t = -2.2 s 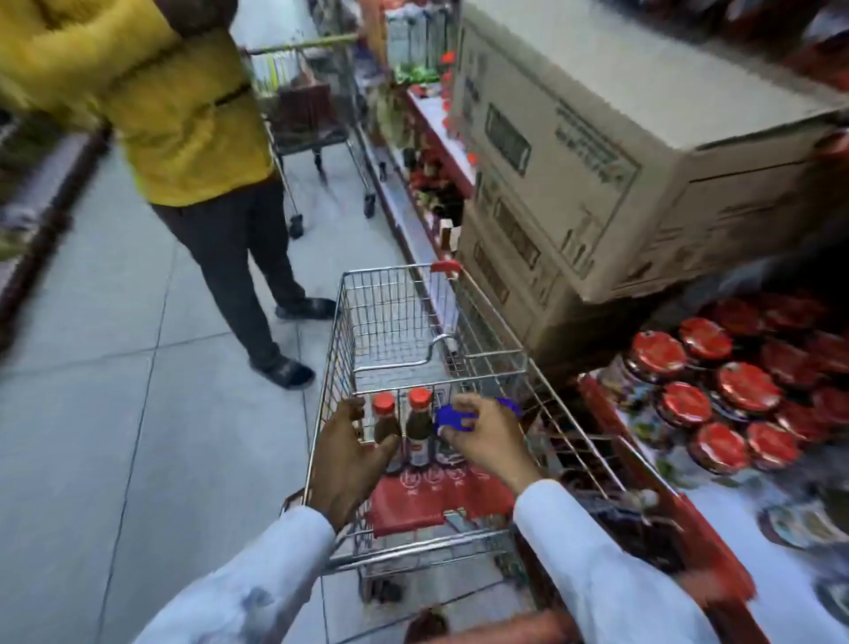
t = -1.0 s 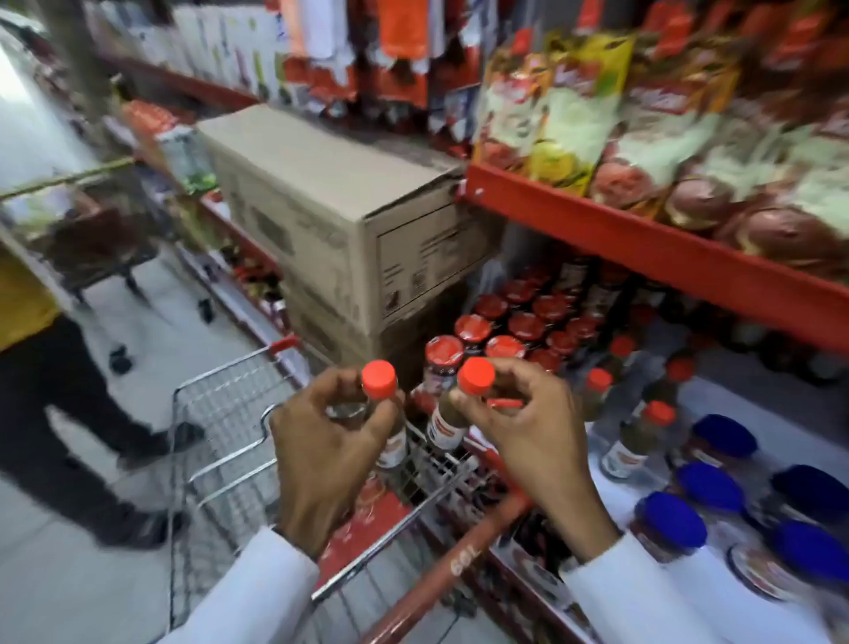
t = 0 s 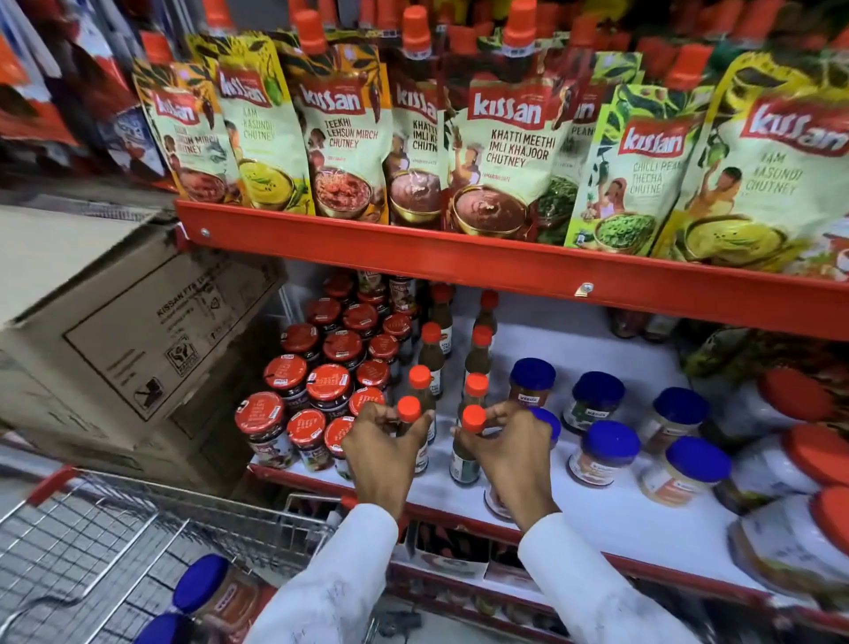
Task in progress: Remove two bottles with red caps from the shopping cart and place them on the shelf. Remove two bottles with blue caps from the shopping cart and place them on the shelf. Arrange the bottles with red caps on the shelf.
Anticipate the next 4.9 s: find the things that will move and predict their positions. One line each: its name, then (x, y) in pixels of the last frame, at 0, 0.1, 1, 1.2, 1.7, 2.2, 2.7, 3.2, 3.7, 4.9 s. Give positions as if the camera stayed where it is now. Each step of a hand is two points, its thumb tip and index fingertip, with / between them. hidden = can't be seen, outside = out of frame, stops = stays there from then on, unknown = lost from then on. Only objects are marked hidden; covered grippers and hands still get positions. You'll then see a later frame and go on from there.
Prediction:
blue-lidded jar with dark contents: (170, 633) (170, 633) (170, 633) outside outside (130, 624) (453, 500) (626, 505) stops
blue-lidded jar with orange contents: (222, 595) (222, 595) (222, 595) (208, 596) (228, 590) (251, 532) (588, 485) (715, 521) (686, 511) (689, 512)
left hand: (434, 412)/(402, 420) (437, 411)/(403, 421) outside outside outside (150, 643)/(109, 624) (498, 543)/(456, 486) (660, 536)/(628, 491) (664, 529)/(630, 485) (434, 424)/(414, 417)
right hand: (454, 427)/(472, 424) (450, 428)/(470, 425) (249, 600)/(231, 566) (220, 611)/(207, 574) (219, 626)/(216, 569) (256, 568)/(240, 517) (603, 539)/(606, 469) (720, 552)/(740, 501) (698, 542)/(709, 497) (454, 438)/(471, 434)

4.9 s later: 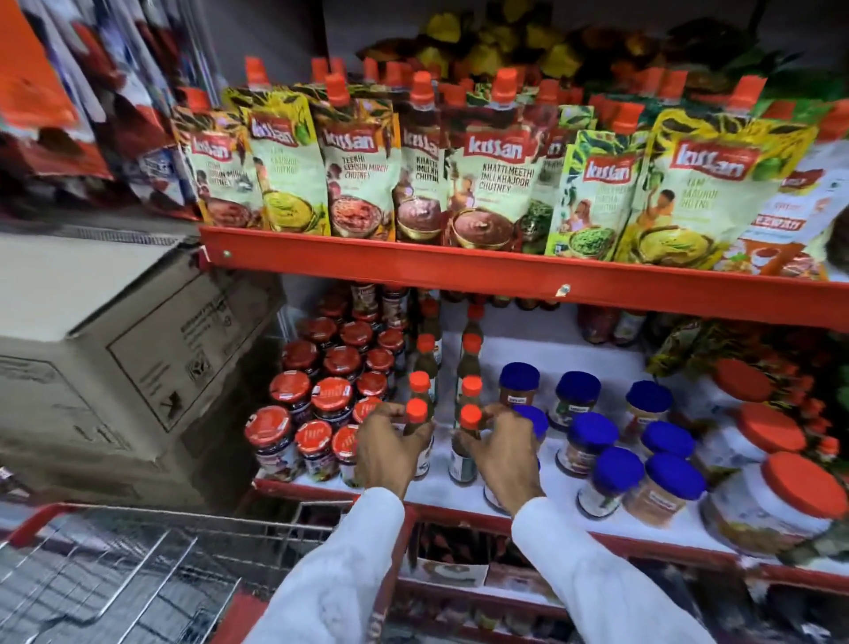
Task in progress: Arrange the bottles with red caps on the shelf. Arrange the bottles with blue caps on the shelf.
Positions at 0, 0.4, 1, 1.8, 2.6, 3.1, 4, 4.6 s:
left hand: (438, 422)/(418, 418) (434, 434)/(433, 424) (438, 444)/(427, 435) (435, 443)/(423, 432) (489, 441)/(485, 405) (615, 508)/(607, 475) (586, 497)/(595, 461) (642, 476)/(649, 442)
right hand: (456, 434)/(471, 429) (464, 447)/(467, 435) (461, 449)/(465, 439) (460, 449)/(465, 437) (576, 481)/(578, 449) (665, 493)/(627, 462) (633, 492)/(619, 455) (689, 504)/(709, 461)

